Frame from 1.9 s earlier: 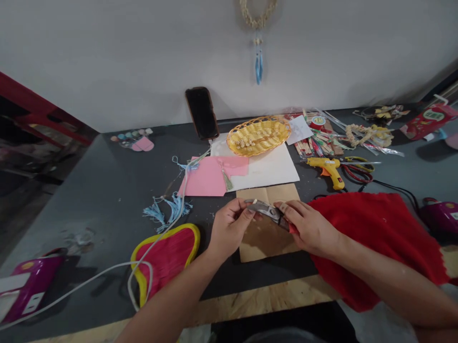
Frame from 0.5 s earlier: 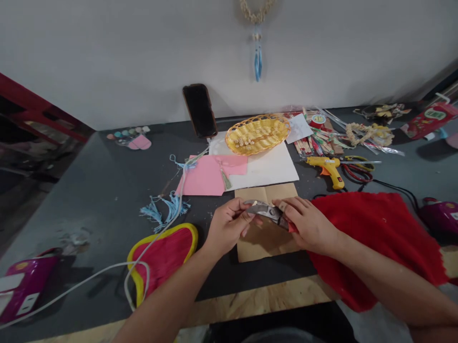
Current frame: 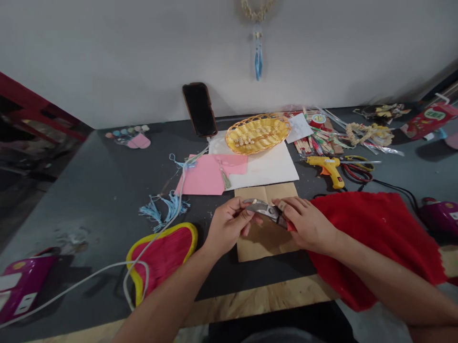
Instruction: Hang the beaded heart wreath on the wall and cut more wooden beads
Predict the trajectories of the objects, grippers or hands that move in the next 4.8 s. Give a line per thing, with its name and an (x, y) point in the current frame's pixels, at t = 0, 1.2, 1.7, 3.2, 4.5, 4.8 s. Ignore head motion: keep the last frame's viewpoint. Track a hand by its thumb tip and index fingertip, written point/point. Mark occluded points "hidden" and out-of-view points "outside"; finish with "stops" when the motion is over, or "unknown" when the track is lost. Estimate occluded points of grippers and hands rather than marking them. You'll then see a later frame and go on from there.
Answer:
thin wooden stick: (248, 211) (241, 234) (248, 212) (240, 234) (241, 239) (243, 231)
left hand: (258, 208)/(255, 211) (260, 217)/(256, 220) (261, 208)/(254, 209) (256, 219)/(249, 221) (253, 225)/(253, 228) (259, 212)/(257, 214)

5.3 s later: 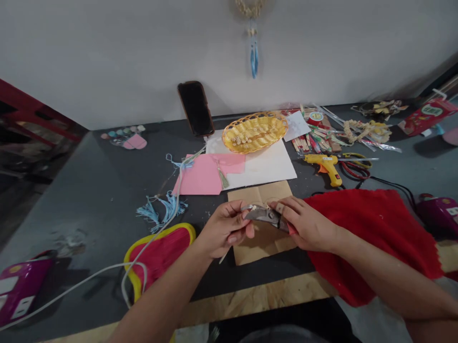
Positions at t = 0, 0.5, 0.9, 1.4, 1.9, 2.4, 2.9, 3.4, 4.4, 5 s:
red-handled pruning shears: (279, 220) (276, 213) (286, 204) (285, 211) (284, 210) (286, 211) (293, 191) (298, 176) (295, 173) (298, 171)
thin wooden stick: (237, 233) (236, 230) (235, 229) (236, 234) (236, 232) (239, 233) (235, 233) (234, 231) (236, 223) (234, 222)
left hand: (254, 219)/(245, 220) (260, 209)/(254, 214) (255, 201)/(250, 202) (260, 209)/(260, 206) (261, 210)/(258, 209) (261, 210)/(254, 212) (258, 207)/(252, 214) (261, 209)/(248, 212) (248, 194)/(252, 195) (243, 191)/(249, 195)
right hand: (291, 226)/(267, 206) (288, 219)/(271, 204) (293, 212)/(285, 208) (289, 223)/(284, 217) (291, 219)/(281, 210) (294, 218)/(279, 208) (296, 200)/(289, 189) (298, 183)/(297, 171) (301, 180)/(298, 168) (278, 231)/(272, 203)

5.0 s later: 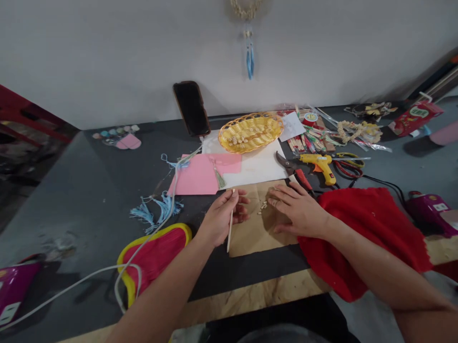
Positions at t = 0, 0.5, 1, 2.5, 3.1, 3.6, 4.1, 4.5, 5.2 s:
red-handled pruning shears: (293, 170) (293, 170) (293, 170) (306, 169) (306, 165) (298, 175) (279, 199) (278, 202) (276, 206)
thin wooden stick: (230, 221) (231, 219) (234, 216) (229, 216) (229, 216) (230, 214) (229, 211) (233, 208) (238, 207)
left hand: (240, 191)/(245, 194) (239, 190)/(246, 192) (242, 191)/(248, 191) (235, 193)/(236, 194) (234, 192)/(235, 194) (236, 193)/(236, 192) (238, 193)/(240, 187) (241, 196)/(241, 193) (246, 199)/(246, 198)
right hand: (274, 229)/(268, 202) (271, 229)/(265, 203) (272, 223)/(268, 200) (305, 179)/(306, 180) (308, 187)/(300, 179) (295, 201)/(292, 195) (291, 211)/(286, 212) (291, 214)/(286, 216) (288, 218)/(285, 221)

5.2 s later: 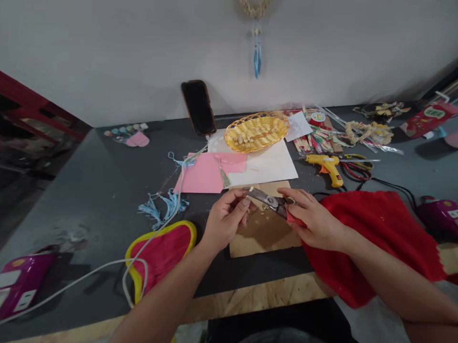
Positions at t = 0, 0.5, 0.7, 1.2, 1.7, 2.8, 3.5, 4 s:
thin wooden stick: (243, 206) (244, 205) (244, 206) (243, 206) (243, 211) (243, 210) (242, 217) (242, 217)
left hand: (251, 198)/(251, 198) (251, 201)/(250, 200) (251, 203)/(251, 202) (251, 201)/(252, 201) (254, 203)/(253, 204) (254, 204)/(245, 209) (255, 205)/(245, 210) (254, 204)/(249, 209)
right hand: (293, 219)/(289, 222) (295, 219)/(279, 200) (293, 221)/(274, 200) stops

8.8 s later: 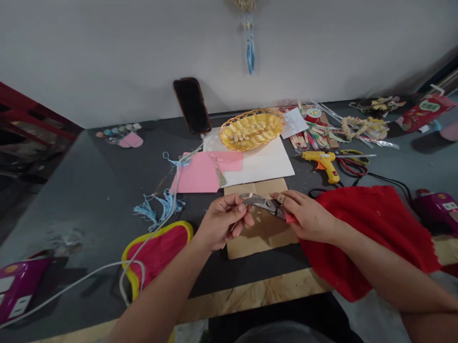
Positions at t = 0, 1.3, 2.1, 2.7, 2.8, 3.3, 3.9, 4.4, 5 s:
red-handled pruning shears: (278, 208) (277, 207) (277, 207) (277, 208) (276, 208) (279, 206) (284, 205) (285, 209) (298, 177)
left hand: (251, 206)/(244, 211) (252, 202)/(249, 208) (253, 202)/(245, 208) (251, 206)/(245, 210) (252, 203)/(246, 208) (250, 202)/(244, 207) (246, 196)/(240, 192) (250, 203)/(243, 193) (247, 192)/(246, 191)
right hand: (291, 217)/(271, 197) (290, 218)/(268, 198) (289, 215)/(271, 198) (289, 220)/(270, 201) (289, 219)/(270, 199) (288, 216)/(273, 198) (291, 214)/(283, 210) (289, 218)/(292, 220) (296, 188)/(298, 189)

